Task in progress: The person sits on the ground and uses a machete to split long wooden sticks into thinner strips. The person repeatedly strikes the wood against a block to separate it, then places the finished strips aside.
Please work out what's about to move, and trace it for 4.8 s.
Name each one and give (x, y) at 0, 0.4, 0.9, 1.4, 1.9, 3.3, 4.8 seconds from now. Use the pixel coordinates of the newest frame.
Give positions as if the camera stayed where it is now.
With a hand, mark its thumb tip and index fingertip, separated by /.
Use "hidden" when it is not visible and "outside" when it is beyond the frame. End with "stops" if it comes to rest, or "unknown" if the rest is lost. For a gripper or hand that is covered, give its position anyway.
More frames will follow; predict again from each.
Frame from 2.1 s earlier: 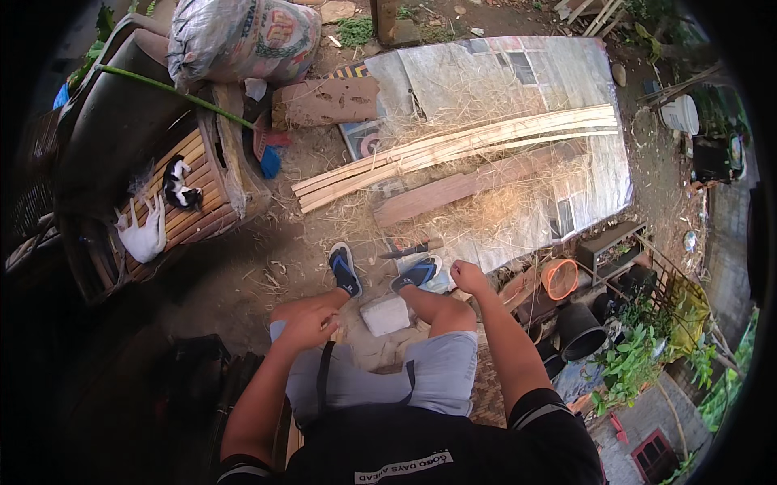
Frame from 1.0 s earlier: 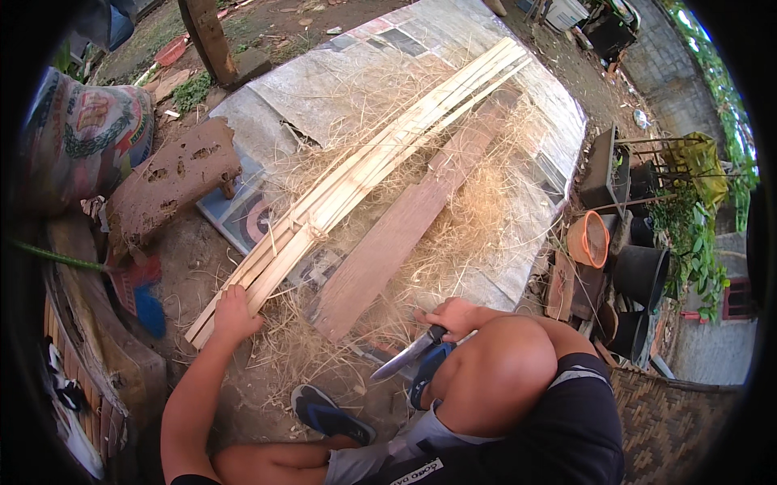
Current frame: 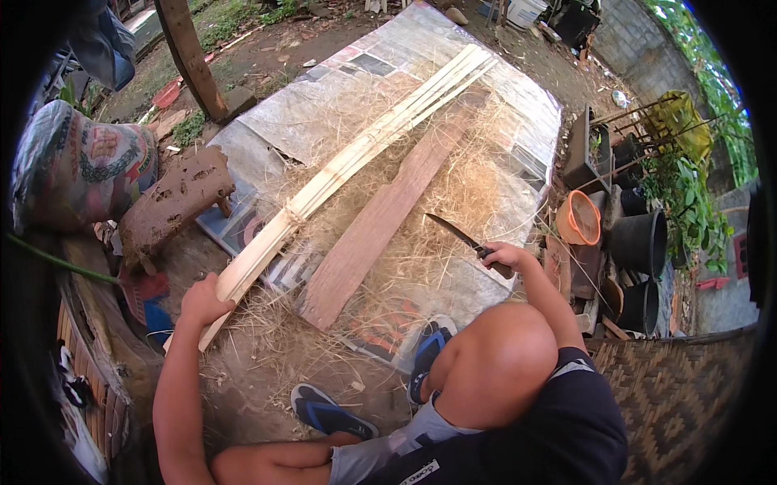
machete with dark handle: (471, 244) (471, 266) stops
bundle of long pale wooden strips: (344, 166) (326, 182) (339, 198) (352, 212) (364, 197) (329, 211) (384, 177)
thin straw-coloured binding tie: (293, 215) (287, 217) (311, 211) (304, 210) (326, 206) (299, 221) (445, 153)
left hand: (229, 306)/(214, 285) (236, 310)/(217, 291) (256, 314)/(226, 288) (257, 334)/(223, 308) (259, 320)/(231, 299) (243, 330)/(223, 310) (244, 327)/(229, 308)
right hand: (481, 262)/(478, 258) (490, 284)/(489, 271) (391, 196)/(387, 187) (306, 228)/(315, 228) (340, 224)/(340, 234) (317, 236)/(314, 236) (485, 154)/(474, 148)

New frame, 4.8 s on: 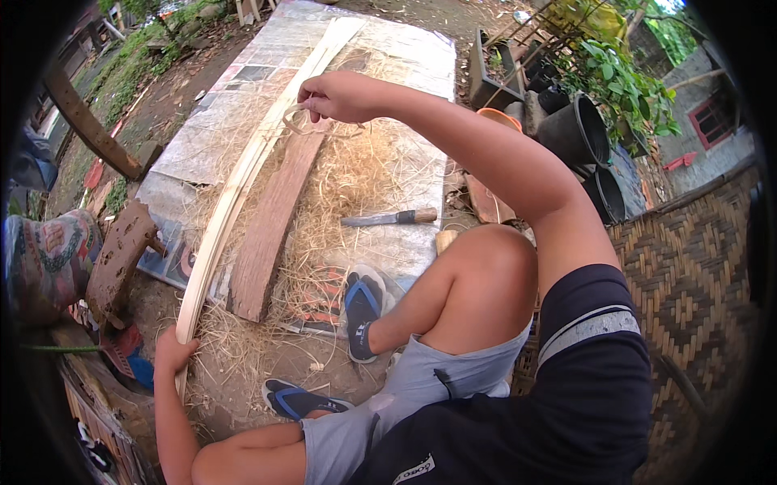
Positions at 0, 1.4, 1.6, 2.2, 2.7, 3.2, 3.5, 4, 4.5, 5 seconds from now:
machete with dark handle: (391, 218) (405, 223) (458, 166) (209, 197) (180, 244) (268, 205) (267, 291) (249, 289) (259, 304) (274, 280)
bundle of long pale wooden strips: (246, 167) (243, 170) (227, 210) (222, 236) (208, 254) (217, 225) stops
single long pale wooden strip: hidden hidden hidden hidden (190, 273) (257, 145) (262, 200) (267, 196) (281, 179) (288, 189)
left hand: (196, 344)/(182, 334) (201, 344)/(184, 337) (208, 335)/(189, 329) (215, 363)/(209, 358) (178, 366)/(171, 374) (222, 312)/(228, 323) (240, 313)/(241, 324) (266, 223)/(255, 227) (286, 196)/(280, 201) (290, 202)/(281, 210)
right hand: (308, 105)/(304, 105) (438, 235)/(439, 219) (500, 178)/(506, 162) (255, 178)/(246, 162) (215, 230)/(206, 215) (289, 244)/(295, 214) (282, 313)/(280, 292) (293, 328)/(284, 302) (316, 334)/(306, 315) (311, 309)/(310, 309)

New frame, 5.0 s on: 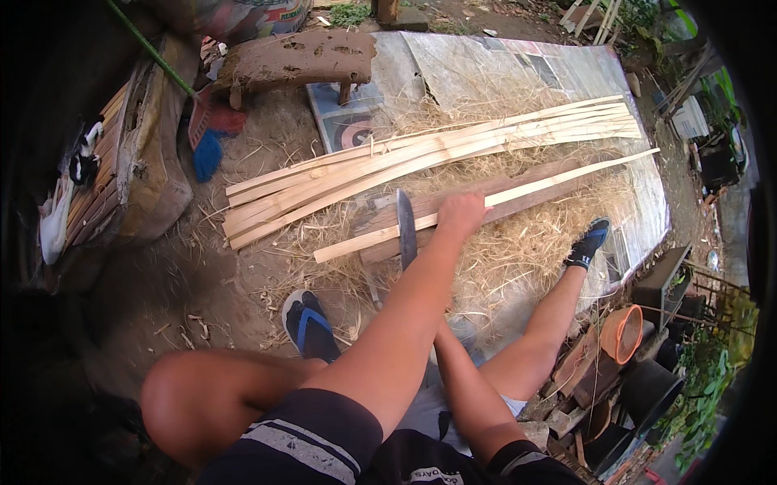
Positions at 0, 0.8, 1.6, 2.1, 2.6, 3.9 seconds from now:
machete with dark handle: (408, 242) (343, 278) (405, 248) (326, 278) (400, 239) (348, 280)
right hand: (400, 290)/(396, 286) (349, 314)/(358, 304) (392, 313)/(391, 300) (336, 315)/(342, 305) (392, 297)/(390, 287) (358, 313)/(361, 313)

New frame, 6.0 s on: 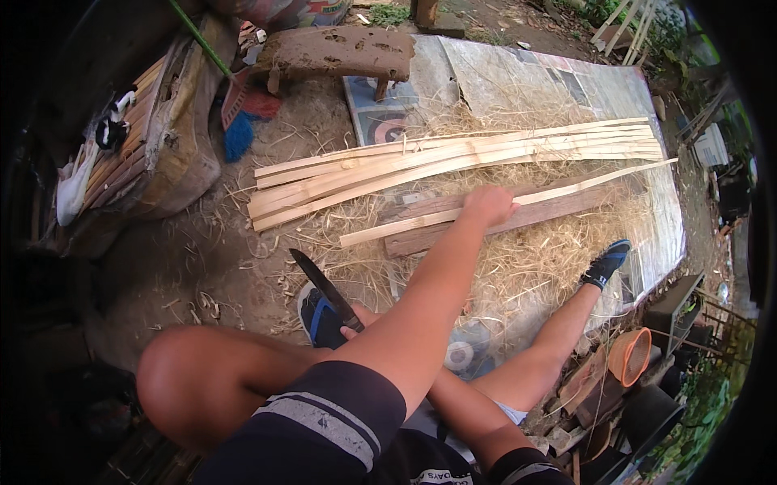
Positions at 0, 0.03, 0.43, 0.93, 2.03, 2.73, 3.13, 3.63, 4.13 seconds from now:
machete with dark handle: (328, 291) (337, 281) (331, 277) (414, 276) (489, 227) (491, 239) (537, 232) (540, 236) (509, 234)
single long pale wooden strip: (524, 200) (522, 201) (527, 205) (520, 210) (518, 214) (515, 214) (507, 216) (506, 217) (498, 219)
left hand: (520, 209)/(508, 203) (517, 209)/(506, 204) (515, 211)/(506, 205) (496, 206)/(492, 188) (364, 246)/(358, 253) (357, 250)/(354, 263) (331, 253)/(324, 265) (337, 255)/(325, 257) (337, 252)/(327, 253)
right hand: (354, 319)/(360, 303) (354, 319)/(359, 303) (344, 315)/(351, 303) (400, 290)/(405, 284) (483, 272)/(499, 268) (464, 271)/(478, 276) (520, 259)/(530, 269) (519, 258)/(529, 266) (500, 268)/(512, 269)

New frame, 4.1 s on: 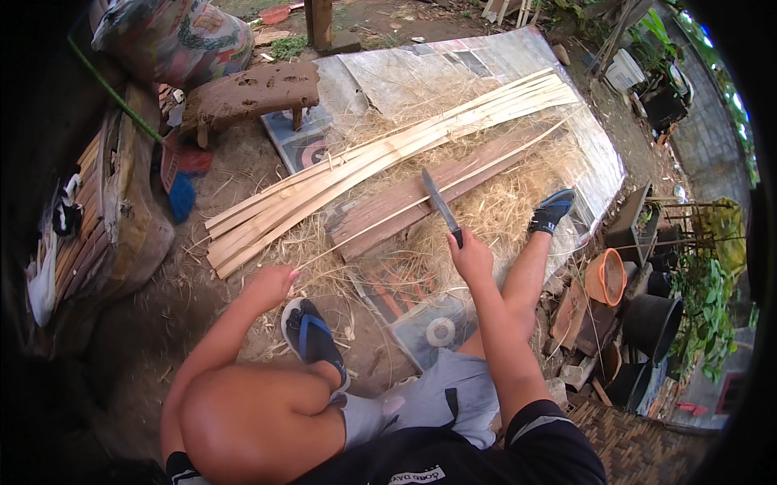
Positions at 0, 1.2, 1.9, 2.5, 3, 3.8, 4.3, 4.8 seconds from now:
machete with dark handle: (443, 209) (430, 210) (455, 202) (367, 253) (359, 252) (415, 215) (441, 210) (466, 199)
single long pale wooden strip: (427, 198) (416, 198) (410, 204) (399, 207) (397, 214) (382, 218) stops
left hand: (297, 274)/(288, 280) (269, 284)/(264, 301) (299, 270)/(287, 271) (287, 275)/(277, 293) (308, 271)/(296, 277) (302, 272)/(290, 272) (285, 274)/(275, 276) (270, 281)/(264, 301)
right hand: (445, 240)/(457, 238) (422, 242)/(435, 237) (448, 235)/(459, 236) (409, 255)/(420, 246) (386, 273)/(400, 259) (423, 248)/(434, 245) (444, 238)/(456, 237) (447, 229)/(458, 231)

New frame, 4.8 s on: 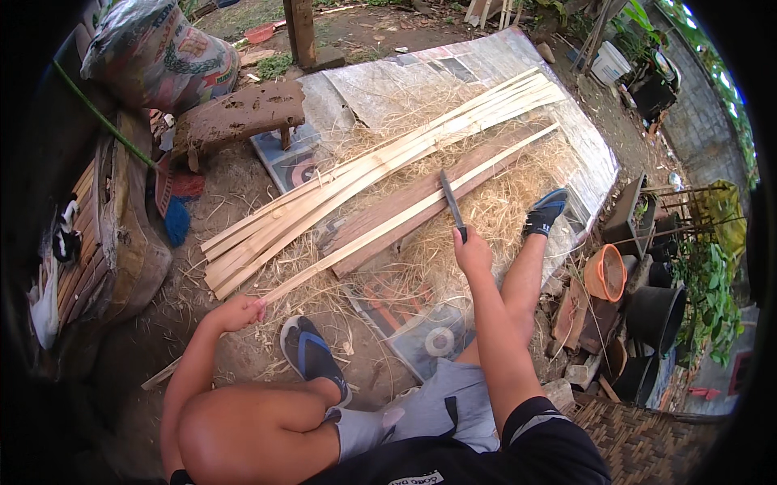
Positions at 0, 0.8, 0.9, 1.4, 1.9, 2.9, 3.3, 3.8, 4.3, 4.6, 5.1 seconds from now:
machete with dark handle: (454, 207) (443, 215) (383, 242) (324, 290) (340, 289) (385, 242) (357, 271) (348, 264) (441, 210) (422, 217) (452, 205)
single long pale wooden strip: (370, 235) (368, 236) (358, 242) (358, 239) (350, 247) (341, 253) (338, 255) (338, 255) (334, 257) stops
left hand: (266, 301)/(261, 322) (272, 302)/(270, 305) (283, 303)/(277, 302) (290, 294)/(287, 303) (271, 300)/(267, 320) (301, 283)/(290, 287) (287, 288)/(278, 292) (293, 288)/(286, 300) (280, 297)/(275, 305) (287, 292)/(279, 298) (273, 295)/(268, 313)
right hand: (438, 239)/(449, 240) (430, 249)/(441, 245) (408, 263)/(419, 256) (361, 301)/(372, 284) (382, 285)/(393, 273) (393, 275)/(404, 260) (397, 280)/(409, 268) (378, 279)/(391, 268) (434, 238)/(446, 239) (416, 253)/(428, 250) (442, 231)/(454, 236)

